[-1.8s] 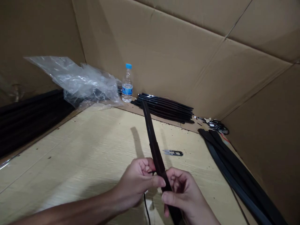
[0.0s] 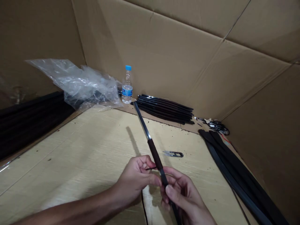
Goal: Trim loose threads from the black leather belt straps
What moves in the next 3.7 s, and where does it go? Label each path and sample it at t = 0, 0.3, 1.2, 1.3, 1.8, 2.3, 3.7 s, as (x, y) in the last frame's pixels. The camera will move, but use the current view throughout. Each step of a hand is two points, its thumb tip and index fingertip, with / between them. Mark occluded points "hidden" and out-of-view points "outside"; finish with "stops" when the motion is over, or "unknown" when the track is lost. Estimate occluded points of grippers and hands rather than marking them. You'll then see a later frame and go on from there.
left hand: (166, 182)/(155, 171) (168, 188)/(163, 180) (166, 184)/(154, 171) (166, 183)/(159, 171) (170, 187)/(172, 187) (167, 178)/(159, 180) (164, 169)/(158, 180)
right hand: (168, 189)/(161, 174) (163, 209)/(167, 195) (165, 193)/(160, 172) (162, 196)/(158, 183) (171, 171)/(168, 187) (172, 168)/(169, 185) (171, 171)/(170, 187)

